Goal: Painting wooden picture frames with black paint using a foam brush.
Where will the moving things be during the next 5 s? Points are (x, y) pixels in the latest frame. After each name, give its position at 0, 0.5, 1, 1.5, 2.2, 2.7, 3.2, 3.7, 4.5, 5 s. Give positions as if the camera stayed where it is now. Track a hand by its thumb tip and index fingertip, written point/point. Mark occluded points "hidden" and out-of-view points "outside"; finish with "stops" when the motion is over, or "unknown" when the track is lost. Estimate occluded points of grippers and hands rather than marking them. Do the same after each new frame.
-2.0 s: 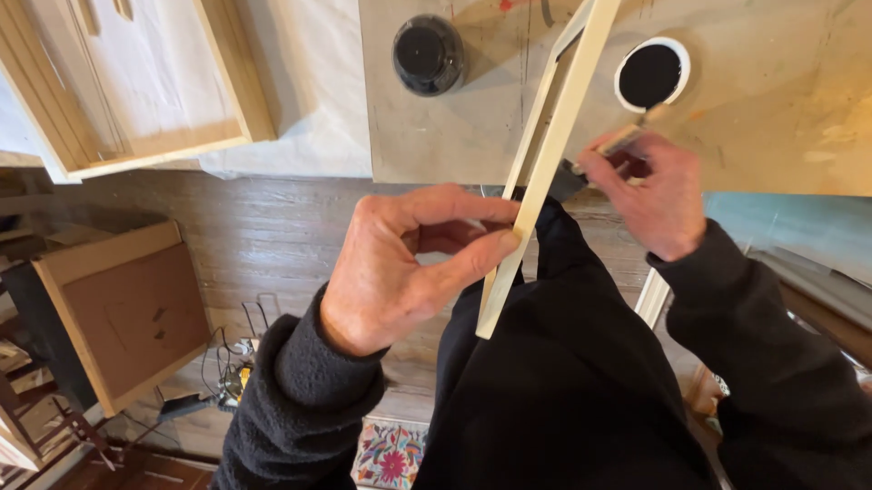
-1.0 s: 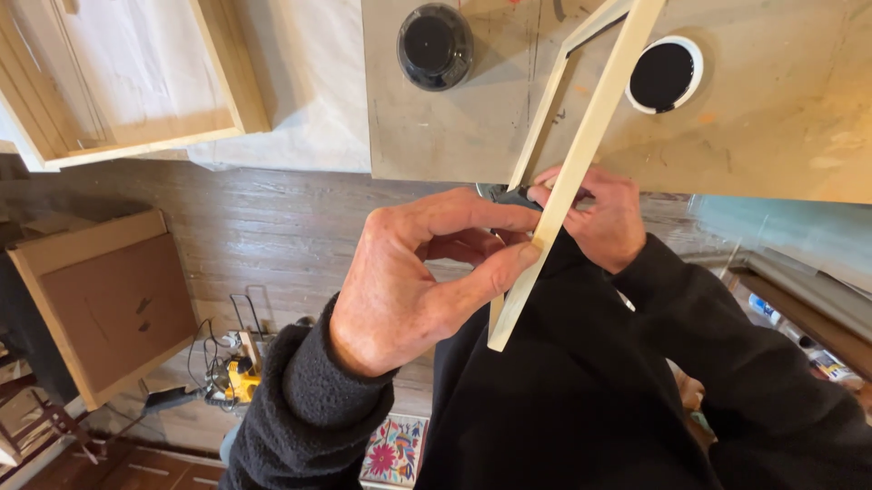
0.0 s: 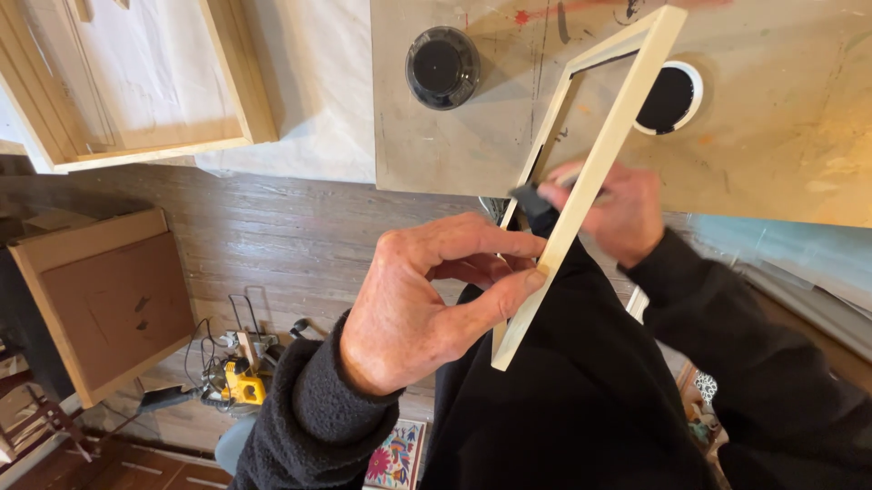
thin wooden picture frame: (593, 180) (590, 181) (588, 181) (595, 178) (591, 178) (588, 173) (578, 179) (580, 192) (580, 245) (587, 210)
foam brush with wooden handle: (549, 192) (583, 123) (576, 115) (580, 117) (572, 136) (572, 131) (564, 119) (710, 181) (728, 94) outside
left hand: (529, 282)/(538, 250) (526, 282)/(536, 251) (529, 282)/(538, 249) (530, 282)/(539, 251) (528, 280)/(537, 248) (523, 279)/(533, 249) (518, 280)/(528, 249) (522, 290)/(531, 257) (492, 337)/(499, 315) (508, 343)/(512, 332)
right hand: (554, 181)/(559, 172) (589, 127)/(593, 115) (572, 147)/(577, 127) (572, 151)/(573, 132) (575, 163)/(571, 145) (580, 175)/(566, 152) (562, 163)/(560, 138) (701, 211)/(724, 193) (570, 222)/(746, 104) (864, 140)/outside

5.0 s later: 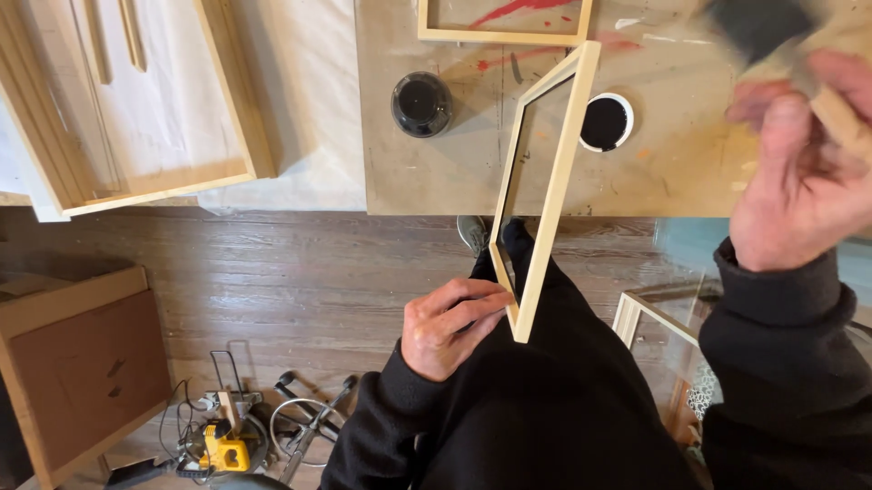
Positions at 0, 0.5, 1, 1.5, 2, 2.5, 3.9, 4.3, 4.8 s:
foam brush with wooden handle: (801, 71) (648, 103) (661, 113) (665, 129) (749, 214) (612, 307) (607, 273) (611, 206) (637, 57)
right hand: (748, 106)/(772, 75) (649, 100)/(657, 100) (669, 107)/(677, 110) (673, 121)/(682, 128) (771, 195)/(757, 197) (599, 311)/(600, 294) (602, 277)/(599, 260) (604, 209)/(613, 184) (640, 33)/(657, 32)

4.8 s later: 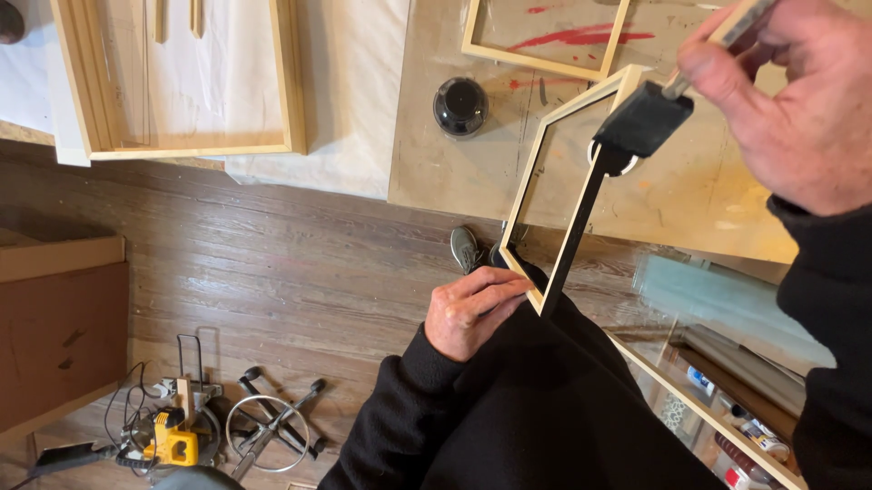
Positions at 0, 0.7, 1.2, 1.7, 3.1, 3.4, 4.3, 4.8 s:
foam brush with wooden handle: (681, 82) (674, 218) (703, 166) (698, 81) (700, 24) (686, 17) (634, 247) (701, 427)
right hand: (690, 59)/(698, 64) (667, 209)/(665, 205) (722, 150)/(709, 152) (730, 67)/(724, 73) outside/(737, 30) outside/(743, 21) (620, 251)/(633, 233) (704, 473)/(731, 453)

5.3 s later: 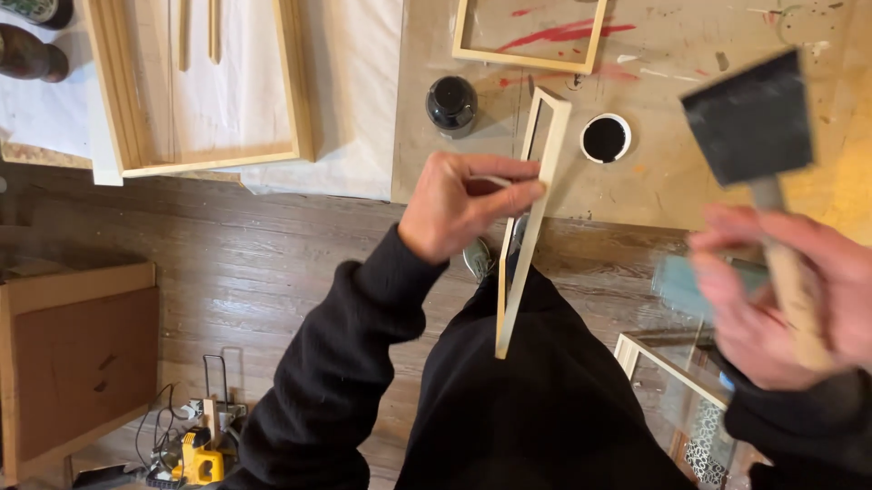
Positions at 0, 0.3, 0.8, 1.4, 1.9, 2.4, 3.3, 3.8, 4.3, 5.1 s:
thin wooden picture frame: (530, 225) (547, 199) (554, 179) (547, 162) (549, 173) (548, 175) (550, 169) (551, 168) (546, 166) (547, 162)
foam brush with wooden handle: (768, 201) (673, 139) (629, 107) (615, 93) (656, 188) (577, 267) (563, 231) (582, 108) (626, 20) (574, 252)
left hand: (532, 191)/(535, 170) (553, 138)/(556, 128) (561, 120)/(563, 112) (512, 297)/(514, 277) (510, 295)/(511, 282) (510, 296)/(512, 282) (511, 293)/(512, 278) stops
right hand: (713, 247)/(752, 218) (578, 226)/(669, 144) (547, 195)/(625, 112) (539, 188)/(611, 107) (659, 208)/(677, 194) (569, 269)/(571, 259) (558, 233)/(560, 223) (588, 93)/(595, 98) (748, 38)/(738, 49) (562, 251)/(570, 244)

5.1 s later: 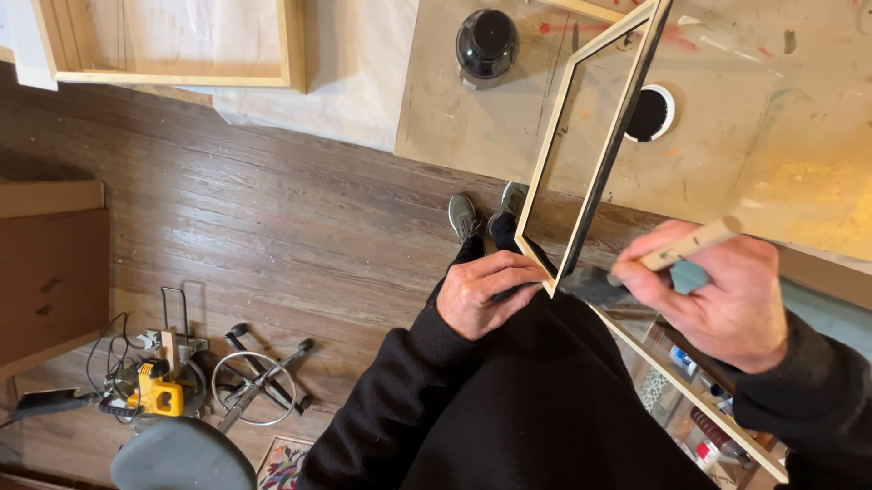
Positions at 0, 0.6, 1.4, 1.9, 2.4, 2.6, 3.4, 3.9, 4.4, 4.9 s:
foam brush with wooden handle: (638, 267) (656, 248) (686, 155) (665, 202) (666, 164) (704, 75) (710, 122) (727, 112) (709, 109) (709, 50)
right hand: (624, 265)/(632, 256) (642, 263)/(644, 249) (682, 159)/(688, 149) (670, 200)/(673, 190) (672, 162)/(677, 170) (715, 74)/(725, 83) (738, 101)/(738, 102) (773, 102)/(758, 100) (725, 105)/(734, 78) (730, 27)/(740, 10)

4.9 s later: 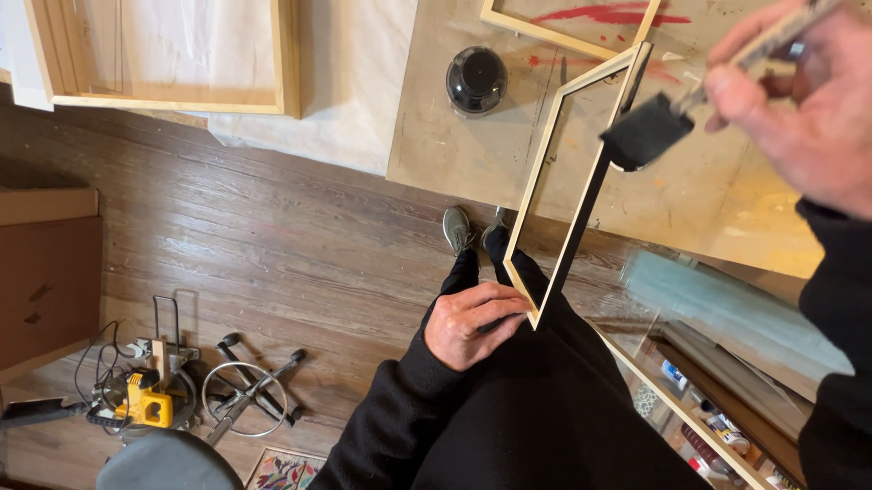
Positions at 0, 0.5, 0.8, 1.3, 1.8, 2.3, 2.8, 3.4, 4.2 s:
foam brush with wooden handle: (695, 95) (711, 66) (724, 51) (729, 31) (733, 16) outside (646, 266) (585, 345) (588, 407)
right hand: (714, 75)/(724, 58) (745, 36)/(750, 21) (767, 14)/(760, 2) unknown

